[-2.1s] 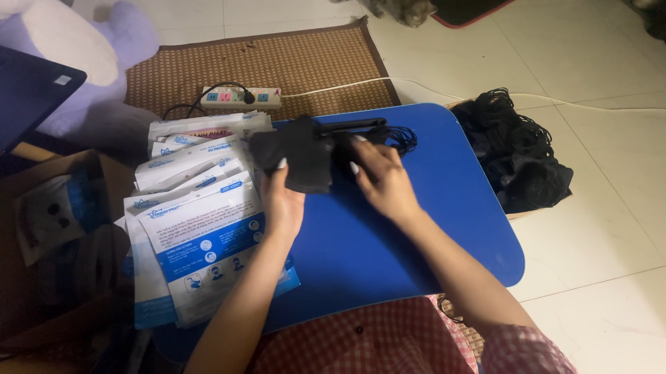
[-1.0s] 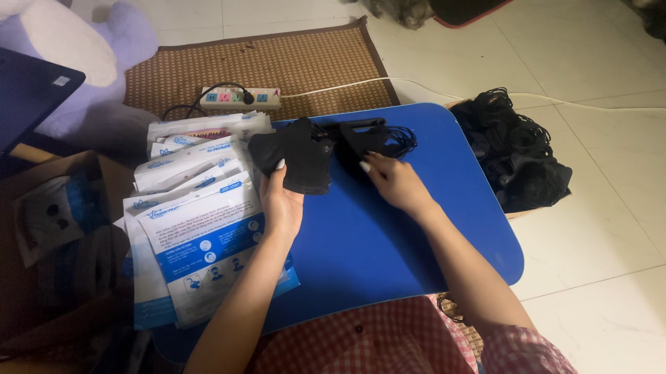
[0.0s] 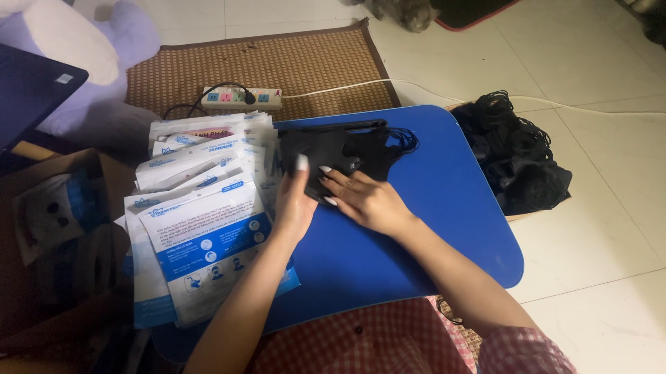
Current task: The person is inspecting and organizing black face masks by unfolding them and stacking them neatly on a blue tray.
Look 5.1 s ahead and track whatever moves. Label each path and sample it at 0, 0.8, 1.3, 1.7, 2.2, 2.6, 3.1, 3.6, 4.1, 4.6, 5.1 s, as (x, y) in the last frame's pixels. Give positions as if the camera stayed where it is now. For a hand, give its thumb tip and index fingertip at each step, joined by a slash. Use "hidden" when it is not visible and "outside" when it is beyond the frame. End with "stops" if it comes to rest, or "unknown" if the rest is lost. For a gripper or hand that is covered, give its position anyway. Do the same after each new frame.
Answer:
stack of black face masks: (307, 159) (295, 157) (295, 157) (305, 161) (308, 158) (292, 156) (299, 158) (299, 163) (314, 161) (320, 154) (316, 164)
single black face mask: (373, 152) (363, 148) (370, 141) (376, 117) (321, 152) hidden hidden hidden hidden hidden hidden
single black face mask: hidden hidden hidden (369, 154) (369, 154) (361, 149) (368, 146) (325, 152) (335, 152) hidden hidden
left hand: (304, 163)/(309, 150) (288, 162)/(284, 153) (289, 162)/(286, 153) (298, 163)/(298, 155) (311, 166)/(307, 153) (290, 162)/(284, 153) (296, 161)/(292, 155) (309, 167)/(306, 155) (319, 171)/(313, 155) (308, 165)/(312, 150) (311, 169)/(306, 159)
right hand: (334, 196)/(327, 183) (367, 181)/(368, 154) (389, 164)/(383, 133) (396, 152)/(392, 125) (335, 192)/(324, 177) (365, 184)/(369, 152) (380, 159)/(379, 151) (348, 186)/(341, 168) (345, 187)/(339, 165) (337, 191)/(330, 170) (477, 125)/(505, 110)

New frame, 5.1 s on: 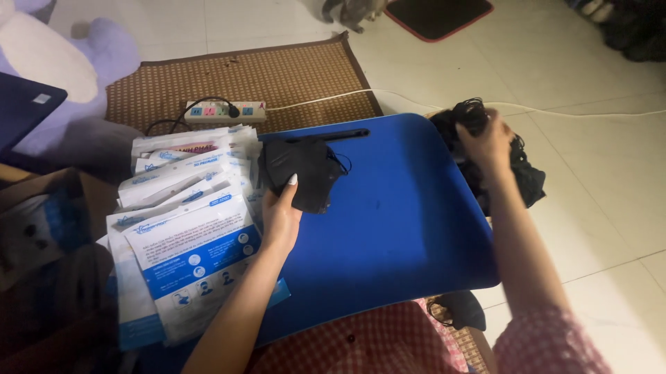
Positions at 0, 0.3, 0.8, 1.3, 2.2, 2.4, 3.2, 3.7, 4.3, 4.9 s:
cardboard box of black masks: (493, 166) (493, 166) (497, 165) (504, 173) (510, 169) stops
bunch of loose black masks: hidden hidden hidden hidden (516, 183) (516, 183) (520, 156) (489, 113) (347, 241) (347, 241)
right hand: (456, 129)/(482, 114) (522, 170)/(553, 164) (506, 204)/(512, 211) (530, 210)/(558, 207) (473, 192)/(487, 152) (483, 189)/(490, 151) (525, 172)/(517, 143) (516, 126)/(505, 97) (459, 150)/(447, 136) (448, 162)/(471, 125)

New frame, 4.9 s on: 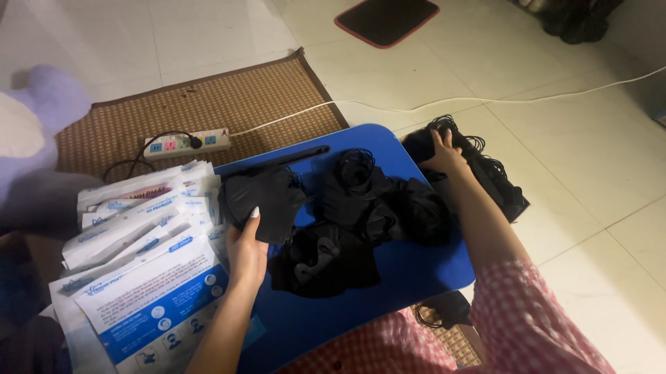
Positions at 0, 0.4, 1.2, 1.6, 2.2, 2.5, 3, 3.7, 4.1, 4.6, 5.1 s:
stack of black face masks: (263, 203) (264, 201) (261, 201) (246, 195) (272, 207) (272, 210) (277, 211) (267, 214) (256, 205) (243, 193) (267, 192)
bunch of loose black masks: (442, 145) (439, 149) (434, 109) (385, 213) stops
left hand: (259, 210)/(249, 202) (259, 209)/(251, 201) (253, 213)/(254, 203) (244, 204)/(234, 194) (293, 215)/(267, 193) (283, 217)/(272, 199) (303, 225)/(276, 192) (290, 216)/(273, 198) (261, 205)/(260, 202) (256, 204)/(248, 188) (277, 211)/(266, 196)
right hand: (416, 168)/(433, 130) (436, 157)/(434, 134) (464, 138)/(471, 75) (364, 237)/(357, 195) (258, 236)/(266, 170) (255, 237)/(258, 187) (256, 231)/(260, 179) (265, 209)/(253, 196) (281, 197)/(264, 185) (269, 221)/(257, 191) (289, 208)/(275, 168)

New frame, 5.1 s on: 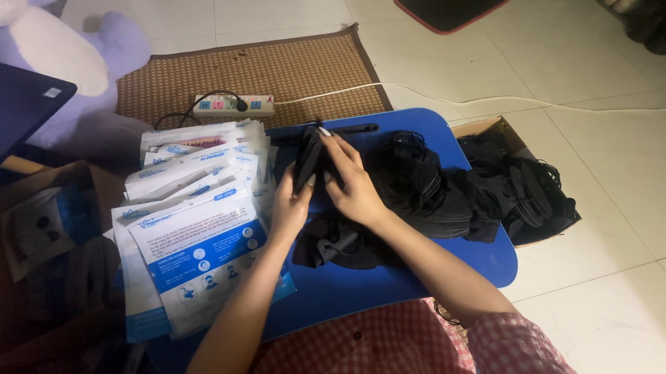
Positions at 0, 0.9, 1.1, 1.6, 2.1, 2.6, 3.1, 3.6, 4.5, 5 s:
stack of black face masks: (309, 159) (320, 176) (320, 176) (294, 155) (301, 152) stops
left hand: (315, 179)/(306, 164) (318, 186)/(315, 166) (322, 185)/(319, 164) (293, 171)/(288, 159) (289, 171)/(296, 148) stops
right hand: (328, 176)/(322, 135) (308, 187)/(317, 154) (312, 182)/(314, 160) (307, 192)/(300, 159) (305, 196)/(306, 152) (339, 161)/(337, 126) (309, 197)/(318, 147) (337, 167)/(337, 127) (316, 187)/(317, 147) (327, 176)/(318, 146)

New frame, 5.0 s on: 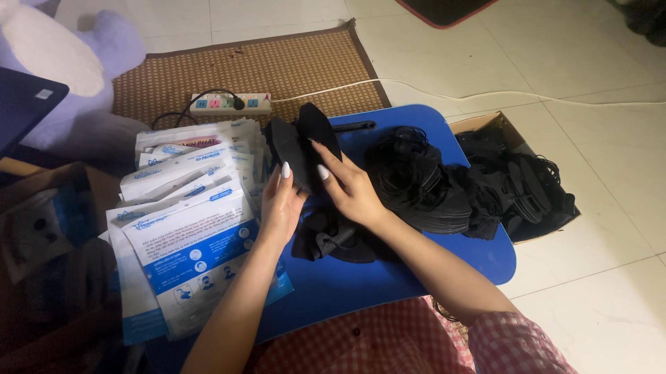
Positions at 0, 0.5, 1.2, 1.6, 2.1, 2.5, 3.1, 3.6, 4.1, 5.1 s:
right hand: (324, 173)/(315, 143) (309, 188)/(316, 142) (334, 172)/(321, 145) (309, 190)/(316, 140) (327, 172)/(322, 137) (328, 172)/(321, 138) (308, 190)/(321, 133) (331, 171)/(320, 140) (306, 193)/(314, 138) (311, 187)/(314, 141)

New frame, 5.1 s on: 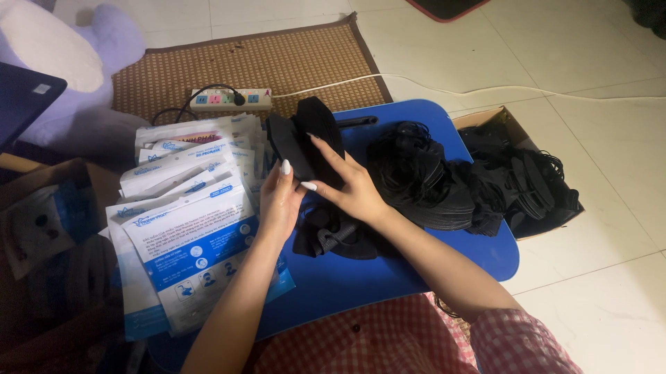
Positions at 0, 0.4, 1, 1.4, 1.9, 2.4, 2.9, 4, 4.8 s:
stack of black face masks: (305, 141) (303, 142) (305, 140) (304, 141) (304, 139) (304, 140) (299, 147) (339, 118) (317, 155)
left hand: (287, 166)/(289, 147) (297, 165)/(291, 144) (285, 162)/(289, 143) (288, 163)/(290, 144) (287, 161)/(289, 145) (291, 163)/(292, 147) (290, 163)/(295, 144) (266, 170)/(259, 163) (323, 175)/(308, 148)
right hand: (310, 184)/(314, 138) (306, 189)/(314, 136) (320, 174)/(313, 140) (309, 184)/(311, 141) (329, 167)/(323, 132) (326, 168)/(315, 138) (312, 178)/(301, 154) (352, 155)/(365, 121) (312, 178)/(334, 121)

